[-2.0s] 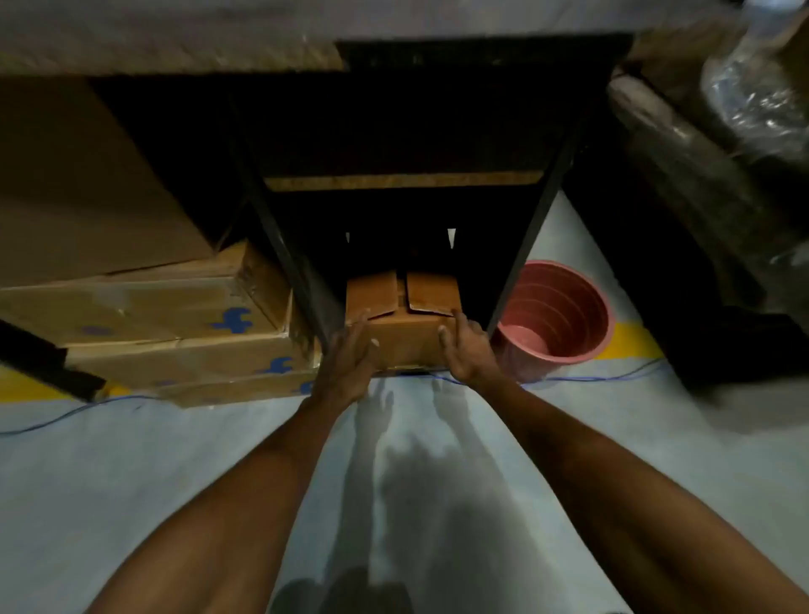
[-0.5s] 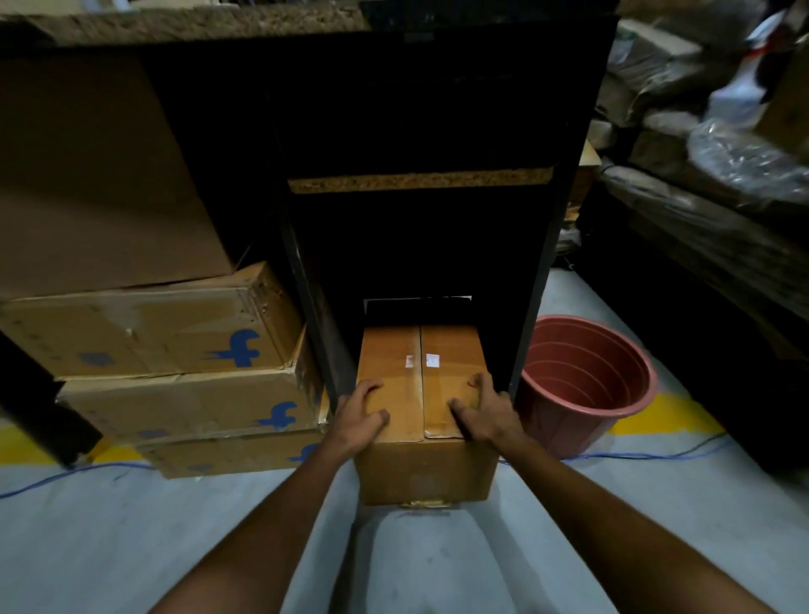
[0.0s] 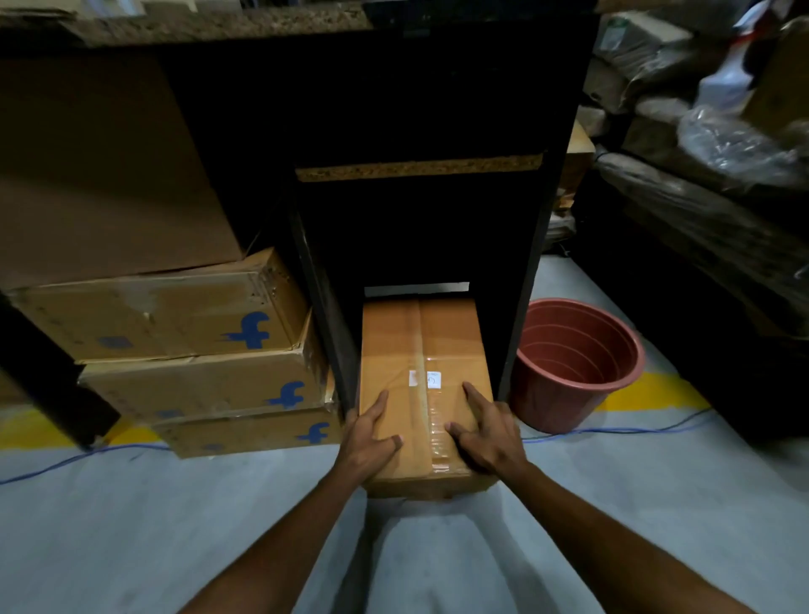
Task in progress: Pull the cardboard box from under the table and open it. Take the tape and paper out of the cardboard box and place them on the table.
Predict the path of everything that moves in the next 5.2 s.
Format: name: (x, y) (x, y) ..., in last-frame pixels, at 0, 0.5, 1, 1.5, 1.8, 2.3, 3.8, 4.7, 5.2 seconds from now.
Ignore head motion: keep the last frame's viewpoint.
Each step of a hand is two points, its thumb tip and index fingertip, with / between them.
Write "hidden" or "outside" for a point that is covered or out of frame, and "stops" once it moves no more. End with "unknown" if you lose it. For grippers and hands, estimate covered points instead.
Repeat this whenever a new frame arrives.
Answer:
brown cardboard box: (423, 392) (436, 446) (443, 468) (446, 518) (446, 511) (444, 526) (447, 516) (443, 532) (445, 538)
left hand: (404, 439)/(382, 390) (408, 454)/(385, 410) (418, 463)/(391, 416) (428, 502)/(387, 460) (430, 483)/(387, 446) (411, 495)/(412, 432) (365, 486)/(366, 483) outside outside
right hand: (447, 425)/(469, 382) (455, 448)/(479, 404) (450, 467)/(487, 415) (451, 514)/(488, 448) (450, 497)/(486, 438) (438, 469)/(449, 422) (519, 509)/(524, 483) (465, 488)/(480, 479) (446, 522)/(449, 462)

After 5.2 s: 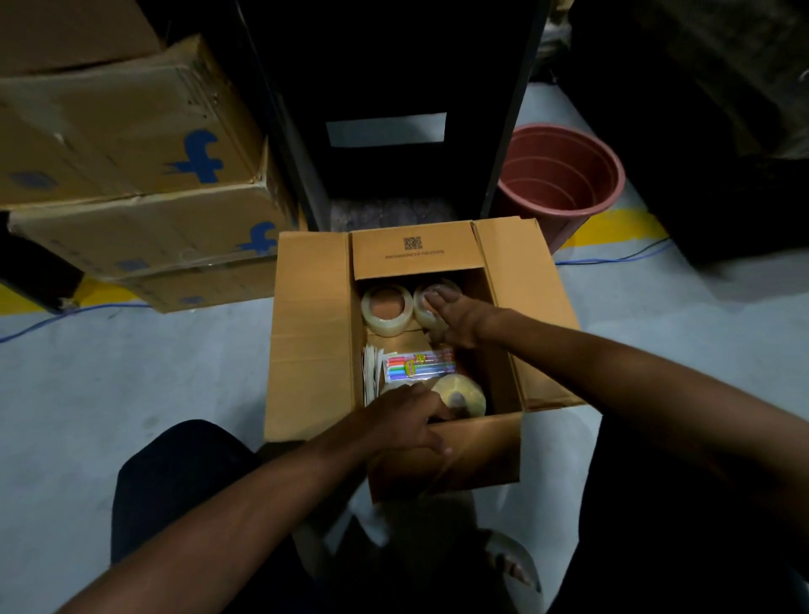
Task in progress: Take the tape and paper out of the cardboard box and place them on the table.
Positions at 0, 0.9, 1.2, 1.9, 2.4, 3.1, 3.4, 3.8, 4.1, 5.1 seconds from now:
white label roll: (402, 408) (402, 408) (402, 408) (402, 408) (413, 404) (411, 386) (407, 386) (408, 346) (403, 299) outside
yellow label roll: (459, 398) (459, 398) (459, 398) (459, 398) (449, 393) (445, 372) (442, 372) (443, 309) (471, 226) hidden
left hand: (450, 451)/(450, 425) (371, 324)/(362, 279) (359, 310)/(339, 266) (378, 323)/(369, 280) (418, 414)/(416, 363) (423, 407)/(404, 351) (407, 399)/(400, 350) (434, 366)/(393, 315) (451, 296)/(378, 237) unknown
right hand: (428, 335)/(430, 288) (422, 254)/(414, 200) (428, 253)/(416, 212) (424, 256)/(418, 225) (462, 370)/(459, 366) (457, 395)/(440, 341) (459, 393)/(444, 337) (451, 337)/(448, 277) (472, 273)/(483, 190) unknown

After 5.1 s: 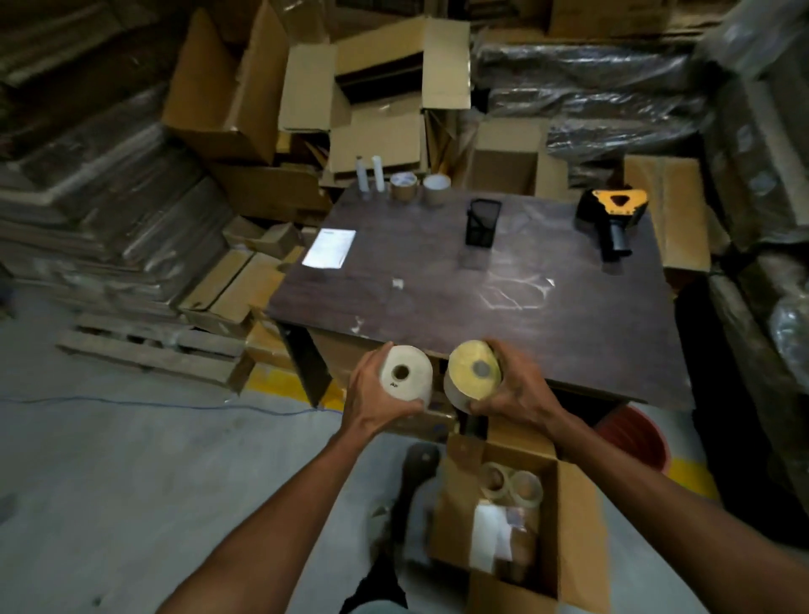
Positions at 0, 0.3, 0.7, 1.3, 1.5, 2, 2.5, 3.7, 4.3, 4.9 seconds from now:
white label roll: (403, 375) (358, 313) (345, 305) (342, 303) (343, 291) stops
yellow label roll: (475, 373) (398, 309) (377, 289) (379, 300) stops
clear tape roll with brown core: (493, 480) (493, 480) (493, 480) (493, 480) (493, 480) (493, 480) (493, 480) (496, 479) (503, 483) (519, 472)
clear tape roll with white printed core: (525, 489) (525, 489) (525, 489) (525, 489) (525, 489) (525, 489) (525, 489) (523, 487) (536, 491) (571, 494)
left hand: (416, 398)/(384, 339) (355, 322)/(334, 277) (339, 299)/(324, 266) (329, 301)/(307, 264) (328, 322)/(320, 305) (449, 437)/(443, 423) (512, 515)/(505, 498) (507, 500)/(495, 459) (514, 509)/(502, 459) (534, 515)/(510, 440)
right hand: (461, 403)/(475, 338) (385, 331)/(408, 287) (361, 307)/(385, 267) (367, 319)/(399, 274) (390, 339)/(424, 299) (493, 453)/(496, 433) (527, 535)/(532, 520) (511, 502)/(527, 474) (526, 517)/(547, 476) (558, 532)/(586, 468)

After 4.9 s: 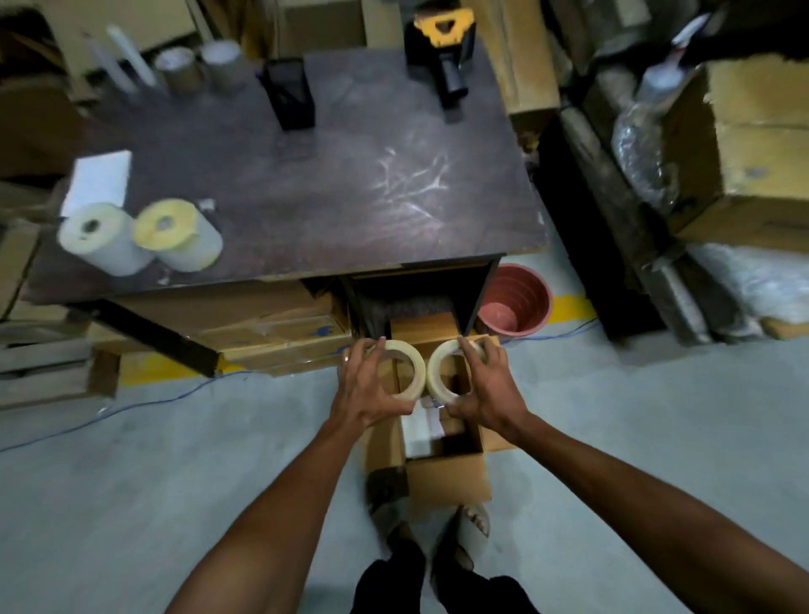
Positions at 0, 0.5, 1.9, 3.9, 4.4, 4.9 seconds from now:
clear tape roll with brown core: (398, 371) (337, 305) (273, 217) hidden hidden hidden
clear tape roll with white printed core: (454, 371) (409, 298) (340, 211) hidden hidden hidden
left hand: (417, 407)/(382, 342) (348, 339)/(312, 262) (287, 241)/(252, 197) unknown
right hand: (446, 412)/(462, 341) (399, 335)/(420, 251) (335, 252)/(364, 175) unknown

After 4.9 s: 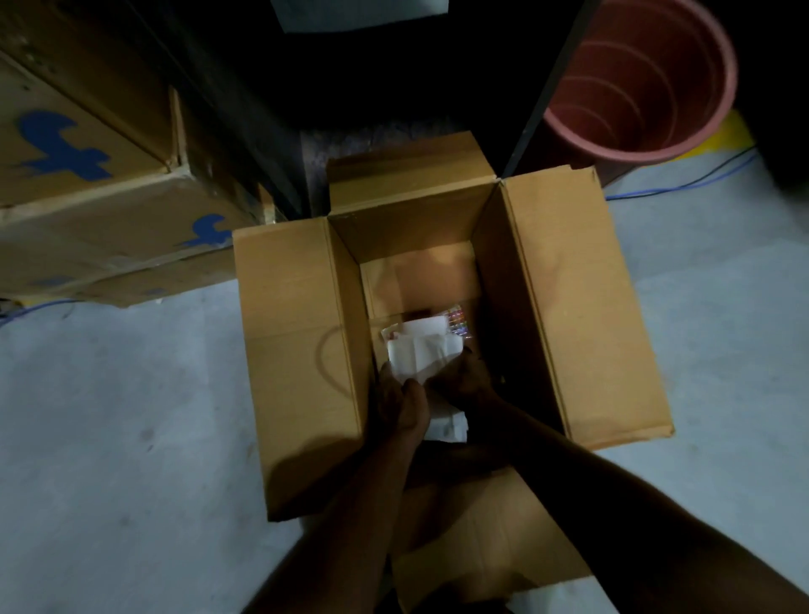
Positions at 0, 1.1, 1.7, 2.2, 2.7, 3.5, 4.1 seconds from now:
stack of printed paper slips: (426, 380) (458, 360) hidden hidden hidden hidden hidden
left hand: (410, 364)/(391, 363) (428, 365)/(427, 337) unknown
right hand: (431, 371)/(454, 351) (525, 310)/(481, 325) unknown

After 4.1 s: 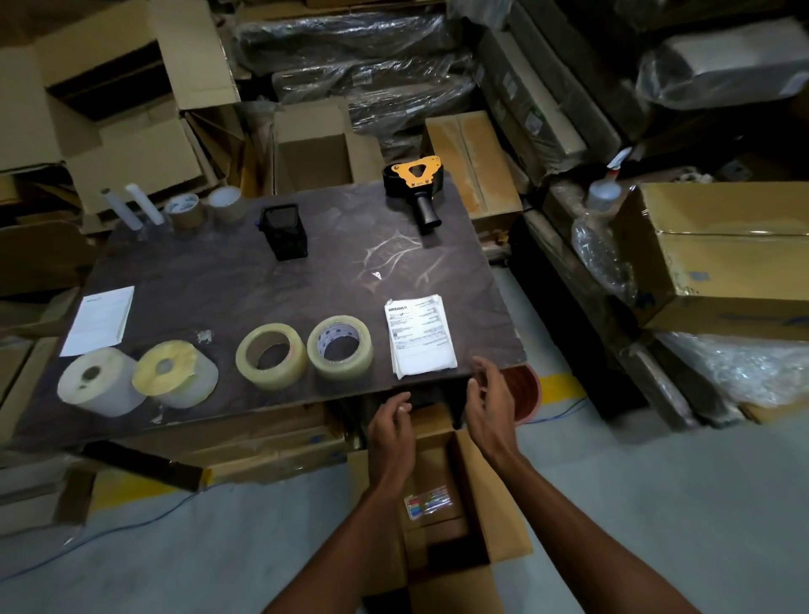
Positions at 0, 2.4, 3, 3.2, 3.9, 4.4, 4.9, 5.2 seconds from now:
pack of colored pens: (429, 503) (425, 490) (466, 478) (481, 467) (485, 363) (481, 327) stops
left hand: (402, 408)/(411, 394) (417, 513)/(410, 496) (441, 482)/(444, 469) (445, 470)/(452, 458) (434, 363)/(444, 351) (419, 354)/(429, 345) (416, 378)/(430, 371) (423, 442)/(440, 438)
right hand: (475, 382)/(474, 363) (433, 503)/(434, 485) (474, 485)/(468, 468) (492, 474)/(485, 454) (498, 369)/(490, 349) (490, 336)/(483, 318) (504, 349)/(503, 330) (521, 425)/(518, 406)

